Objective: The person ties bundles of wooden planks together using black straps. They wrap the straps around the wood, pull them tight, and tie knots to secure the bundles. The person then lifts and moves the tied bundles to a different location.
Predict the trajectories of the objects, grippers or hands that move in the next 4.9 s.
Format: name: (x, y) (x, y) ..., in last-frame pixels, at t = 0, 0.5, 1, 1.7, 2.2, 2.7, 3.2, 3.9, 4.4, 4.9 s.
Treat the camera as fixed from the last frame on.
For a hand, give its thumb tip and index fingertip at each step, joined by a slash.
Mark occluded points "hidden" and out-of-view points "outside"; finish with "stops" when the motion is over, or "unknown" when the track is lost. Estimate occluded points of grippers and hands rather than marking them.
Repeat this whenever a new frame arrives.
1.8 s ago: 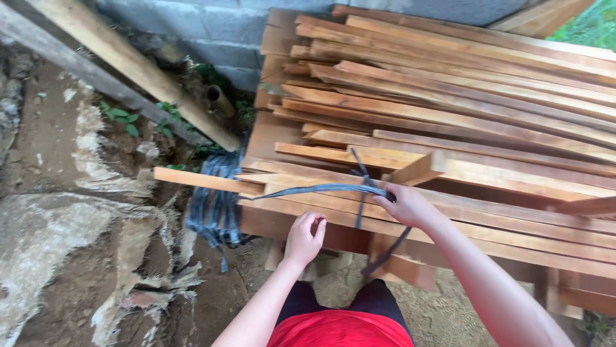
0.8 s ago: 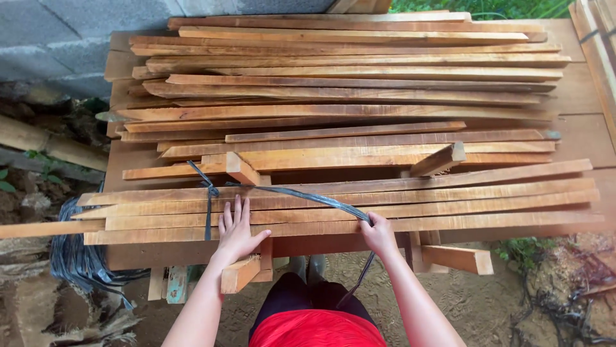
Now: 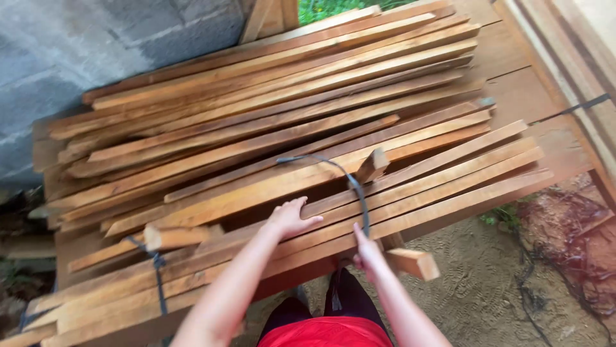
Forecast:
black plastic strap: (363, 204) (370, 206) (370, 207) (367, 210) (365, 213) (352, 212) (326, 232) (327, 250) (318, 225) (312, 208)
left hand: (321, 220)/(304, 197) (338, 238)/(314, 195) (330, 257)/(318, 203) (325, 256)/(317, 206) (332, 255)/(317, 209) (329, 257)/(317, 210) (327, 219)/(322, 210) (311, 238)/(313, 239) (301, 207)/(296, 213) (316, 209)/(313, 214)
right hand: (355, 225)/(351, 242) (353, 217)/(346, 233) (355, 217)/(348, 234) (350, 226)/(346, 236) (354, 217)/(353, 232) (344, 215)/(344, 224) (335, 248)/(331, 247) (350, 266)/(347, 268) (333, 279)/(338, 280) (327, 269)/(328, 261)

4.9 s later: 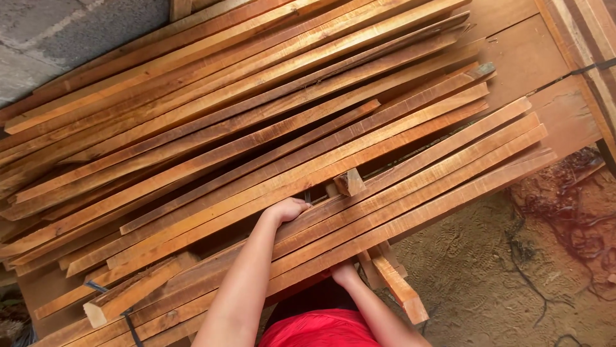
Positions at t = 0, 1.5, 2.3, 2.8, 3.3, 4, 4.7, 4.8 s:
black plastic strap: (308, 198) (320, 234) (311, 178) (308, 227) (330, 229) (318, 240) (313, 253) (326, 249)
left hand: (310, 205)/(308, 207) (318, 224)/(320, 222) (294, 181)/(301, 189) (281, 172)/(286, 178) (285, 205)/(292, 211) (297, 226)/(301, 237) (305, 232)/(309, 242) (304, 230)/(310, 239)
right hand: (328, 256)/(328, 247) (352, 301)/(353, 302) (318, 189)/(306, 187) (328, 262)/(331, 242) (319, 234)/(313, 234) (314, 241)/(307, 234) (319, 263)/(316, 258) (329, 267)/(325, 269)

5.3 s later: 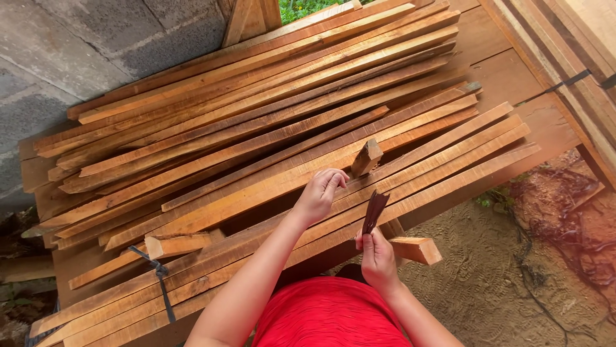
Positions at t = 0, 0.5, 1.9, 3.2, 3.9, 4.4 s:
black plastic strap: (372, 214) (345, 175) (342, 160) (319, 182) (345, 189) (347, 207)
left hand: (339, 176)/(344, 181) (339, 197)/(345, 204) (316, 181)/(311, 185) (347, 204)/(344, 193) (329, 182)/(330, 183) (325, 190)/(326, 189)
right hand: (363, 235)/(358, 240) (346, 181)/(341, 185) (349, 168)/(343, 171) (332, 202)/(333, 199) (356, 212)/(350, 208) (357, 219)/(348, 216)

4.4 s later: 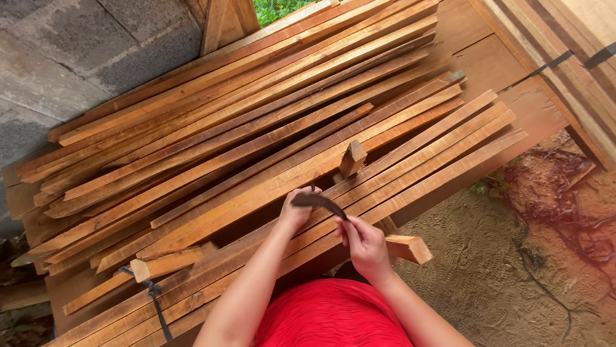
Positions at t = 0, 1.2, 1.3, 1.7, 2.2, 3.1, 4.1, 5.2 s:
black plastic strap: (337, 210) (327, 185) (330, 184) (312, 190) (311, 194) (319, 200) (324, 200) (324, 202)
left hand: (315, 193)/(316, 191) (319, 186)/(322, 187) (323, 191)/(323, 191) (327, 192)/(325, 189) (317, 195)/(319, 197) (315, 191)/(318, 197) (323, 191)/(325, 197) (322, 191)/(326, 199)
right hand: (345, 223)/(336, 220) (330, 202)/(327, 199) (334, 195)/(330, 194) (320, 202)/(323, 203) (326, 194)/(321, 197) (325, 207)/(323, 202) (327, 212)/(324, 208) (326, 210)/(330, 211)

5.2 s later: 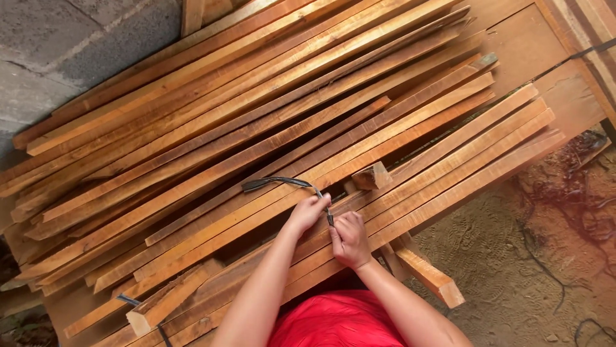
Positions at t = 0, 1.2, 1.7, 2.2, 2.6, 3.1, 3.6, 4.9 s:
black plastic strap: (327, 212) (333, 213) (336, 217) (336, 214) (333, 217) (324, 196) (318, 202) (325, 200)
left hand: (325, 196)/(328, 204) (335, 217)/(326, 210) (336, 244)/(310, 216) (330, 190)/(336, 200) (326, 189)/(332, 198) (314, 182)/(322, 190) (315, 193)/(319, 198) (322, 207)/(323, 206)
right hand: (330, 228)/(334, 230) (338, 223)/(339, 230) (338, 223)/(339, 229) (337, 222)/(338, 229) (335, 226)/(338, 230) (333, 198)/(326, 196) (315, 212)/(321, 205) (324, 213)/(321, 206)

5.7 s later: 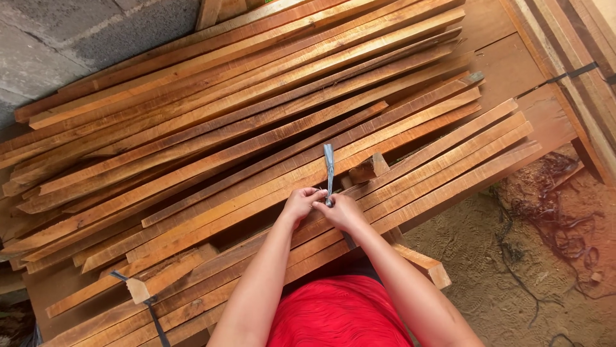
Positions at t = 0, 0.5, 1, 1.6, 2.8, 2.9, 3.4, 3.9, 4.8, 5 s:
black plastic strap: (329, 198) (321, 195) (325, 204) (330, 201) (332, 200) (330, 196) (334, 212) (335, 217) (348, 197) (348, 197)
left hand: (325, 194)/(326, 197) (318, 191)/(320, 195) (317, 187)/(314, 192) (320, 182)/(325, 189) (319, 177)/(325, 182) (323, 177)/(326, 181) (331, 199)/(331, 200) (330, 209)/(329, 204) (335, 262)/(322, 226) (325, 268)/(321, 274)
right hand: (316, 208)/(331, 214) (325, 202)/(330, 204) (330, 226)/(337, 231) (337, 202)/(329, 209) (331, 209)/(335, 197) (328, 198)/(334, 183) (328, 185)/(332, 186) (332, 184)/(334, 183) (318, 226)/(322, 204) (288, 220)/(296, 203)

